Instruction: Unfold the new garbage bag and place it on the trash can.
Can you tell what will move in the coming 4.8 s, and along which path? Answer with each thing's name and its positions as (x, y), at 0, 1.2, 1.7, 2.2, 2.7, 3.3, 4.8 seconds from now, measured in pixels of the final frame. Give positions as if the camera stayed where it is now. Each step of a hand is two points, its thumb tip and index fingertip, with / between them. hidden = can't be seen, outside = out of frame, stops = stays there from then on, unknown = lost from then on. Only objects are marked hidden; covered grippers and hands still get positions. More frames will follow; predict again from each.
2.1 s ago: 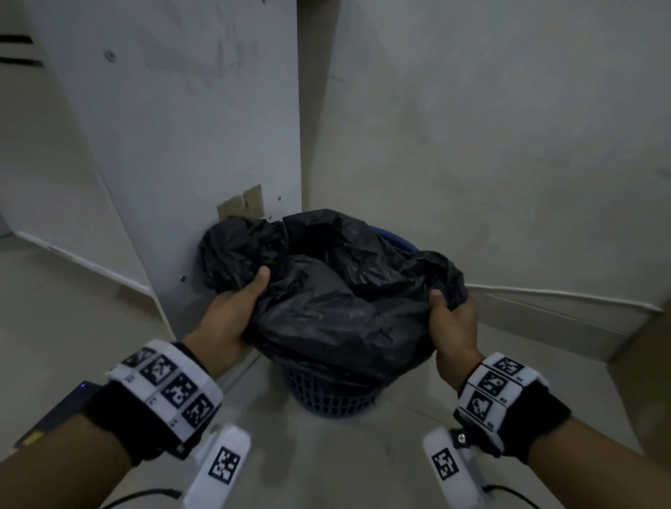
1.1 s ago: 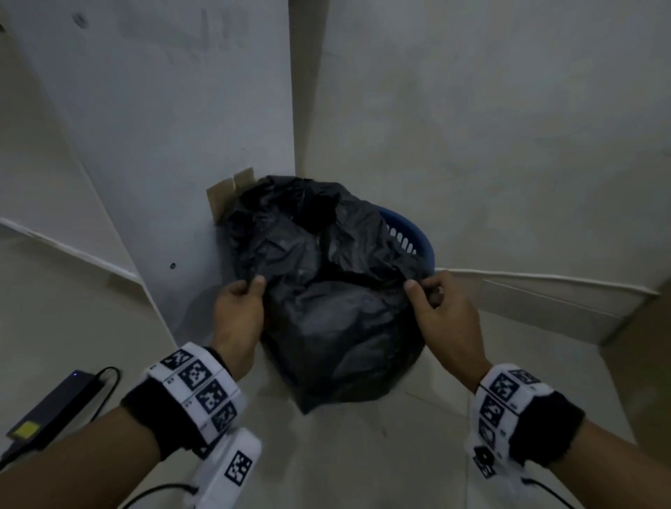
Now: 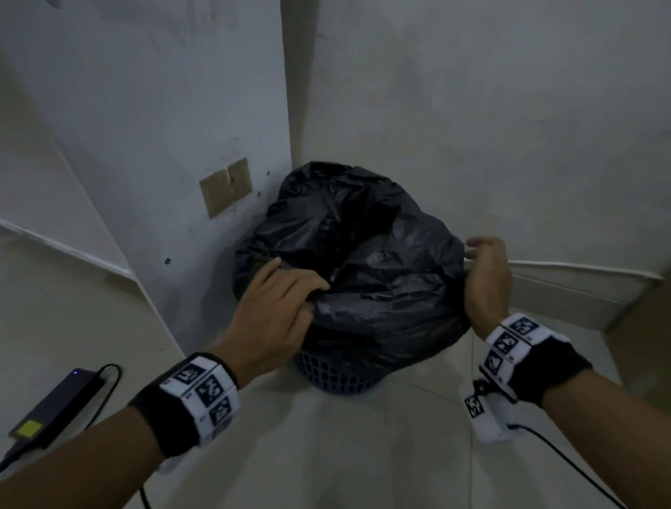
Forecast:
black garbage bag: (354, 268) (364, 256) (366, 250) (364, 255) (367, 249) (358, 260) (333, 258)
left hand: (306, 298)/(320, 289) (327, 282)/(306, 304) (343, 287)/(347, 266) (326, 308)/(332, 292) (302, 314)/(299, 308) (369, 321)/(365, 347) (343, 286)/(343, 283)
right hand: (477, 245)/(464, 242) (437, 254)/(435, 262) (450, 274)/(432, 268) (450, 285)/(444, 293) (459, 258)/(436, 261) (421, 283)/(434, 287) (427, 247)/(414, 250)

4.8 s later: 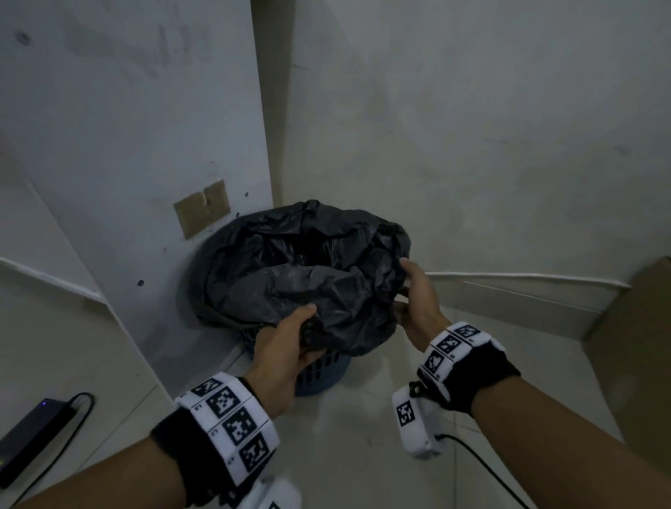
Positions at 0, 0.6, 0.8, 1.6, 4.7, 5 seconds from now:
black garbage bag: (306, 275) (316, 282) (315, 286) (350, 340) (413, 371) (444, 367)
blue plastic mesh trash can: (321, 372) (321, 372) (305, 378) (349, 357) (419, 385) (450, 381)
left hand: (314, 302)/(316, 300) (259, 288)/(270, 291) (268, 254)/(275, 277) (267, 295)/(264, 302) (338, 311)/(341, 291) (349, 326)/(358, 300)
right hand: (398, 262)/(387, 265) (395, 258)/(411, 259) (377, 267)/(397, 269) (359, 376)/(356, 339) (395, 304)/(387, 323) (403, 272)/(370, 295)

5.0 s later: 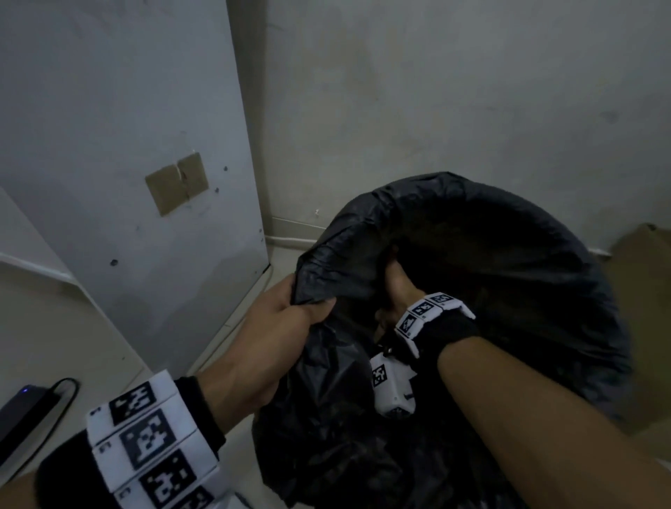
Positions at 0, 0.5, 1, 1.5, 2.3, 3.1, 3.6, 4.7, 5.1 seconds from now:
black garbage bag: (430, 336) (374, 353) (385, 338) (336, 296) (332, 263) stops
blue plastic mesh trash can: (435, 346) (381, 357) (381, 342) (333, 306) (323, 343) (302, 333) stops
left hand: (333, 297)/(342, 271) (307, 299)/(316, 273) (301, 281)/(313, 253) (259, 250)/(258, 247) (250, 248)/(266, 263) (269, 311)/(285, 307) (257, 294)/(274, 286) (337, 313)/(332, 319) (342, 329)/(337, 323)
right hand: (390, 244)/(357, 269) (356, 281)/(349, 298) (325, 380)/(344, 354) (317, 292)/(322, 294) (406, 235)/(437, 231) (411, 280)/(396, 274) (423, 302)/(411, 291) (390, 292)/(407, 270) (376, 303)/(376, 302)

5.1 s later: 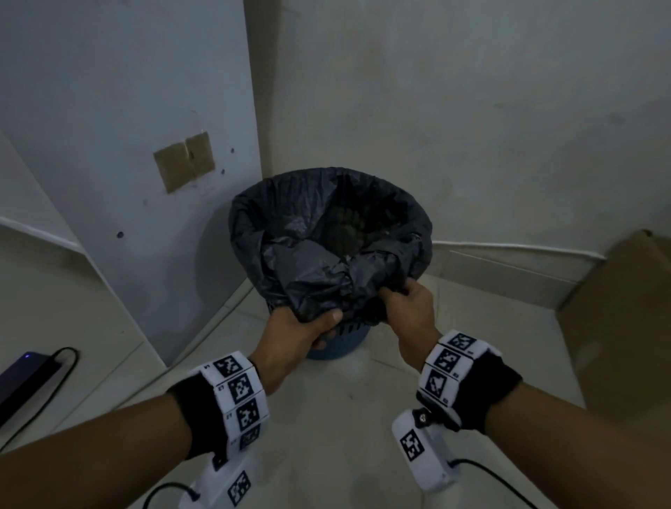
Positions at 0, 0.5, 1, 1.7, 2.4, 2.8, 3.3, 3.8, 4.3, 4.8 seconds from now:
black garbage bag: (330, 246) (319, 235) (317, 231) (306, 225) (300, 216) (305, 214) (307, 213) stops
left hand: (339, 311)/(335, 306) (338, 292)/(339, 291) (340, 276)/(328, 275) (326, 281)/(329, 291) (300, 253)/(300, 262) (304, 263)/(309, 265) (311, 258)/(313, 269) (321, 265)/(312, 263) (315, 266)/(324, 266) (313, 247)/(308, 254)
right hand: (373, 289)/(374, 289) (357, 281)/(351, 298) (358, 277)/(358, 273) (346, 269)/(340, 275) (333, 258)/(335, 262) (319, 265)/(324, 276) (314, 275)/(313, 283) (328, 235)/(320, 272) (331, 246)/(330, 258) (328, 244)/(335, 261)

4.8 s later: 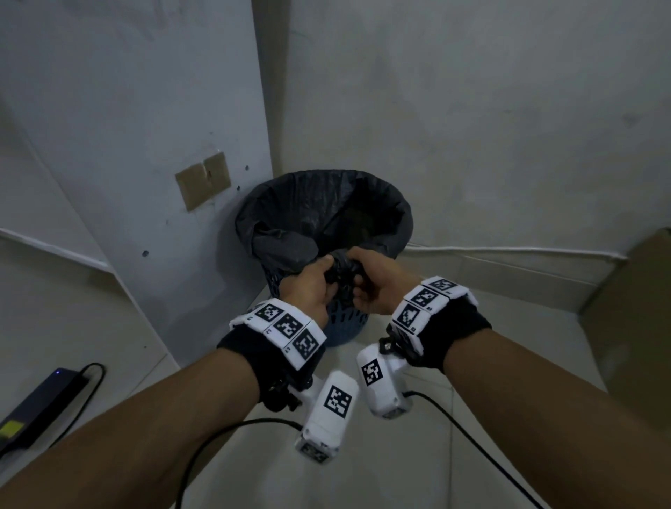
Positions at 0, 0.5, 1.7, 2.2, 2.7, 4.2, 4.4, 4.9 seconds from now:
left hand: (328, 258)/(323, 266) (327, 258)/(316, 269) (339, 251)/(343, 263) (340, 254)/(341, 264) (343, 256)/(345, 266) (345, 252)/(343, 262) (342, 256)/(343, 266) (342, 260)/(336, 274)
right hand: (343, 255)/(351, 272) (334, 265)/(334, 275) (369, 275)/(369, 273) (367, 280)/(367, 280) (353, 261)/(353, 262) (366, 255)/(346, 251) (361, 252)/(353, 256) (353, 266)/(351, 269)

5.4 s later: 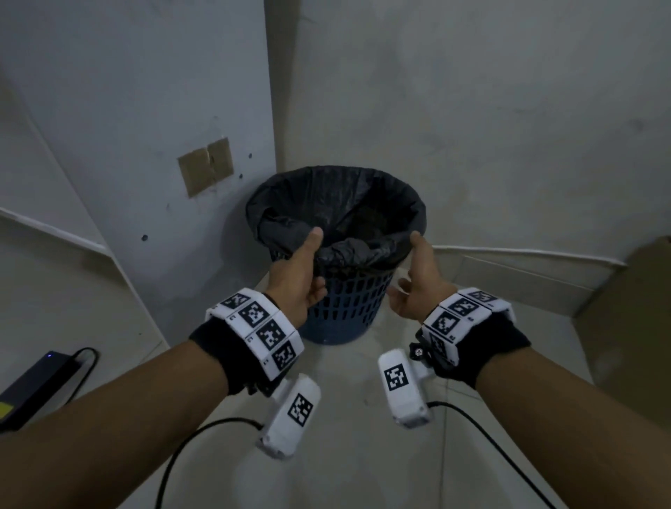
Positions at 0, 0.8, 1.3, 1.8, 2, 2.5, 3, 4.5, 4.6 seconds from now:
blue plastic mesh trash can: (343, 300) (332, 301) (343, 307) (347, 302) (348, 301) (340, 303) (330, 296) stops
left hand: (320, 230)/(314, 256) (295, 242)/(293, 256) (302, 247)/(316, 262) (305, 251)/(312, 255) (306, 245)/(313, 249) (315, 254)/(311, 251) (285, 239)/(288, 244) (274, 234)/(286, 234) (274, 232)/(285, 233)
right hand: (405, 234)/(384, 265) (409, 230)/(399, 256) (390, 233)/(389, 248) (388, 235)/(392, 245) (386, 238)/(391, 243) (378, 235)/(379, 251) (376, 245)/(377, 248) stops

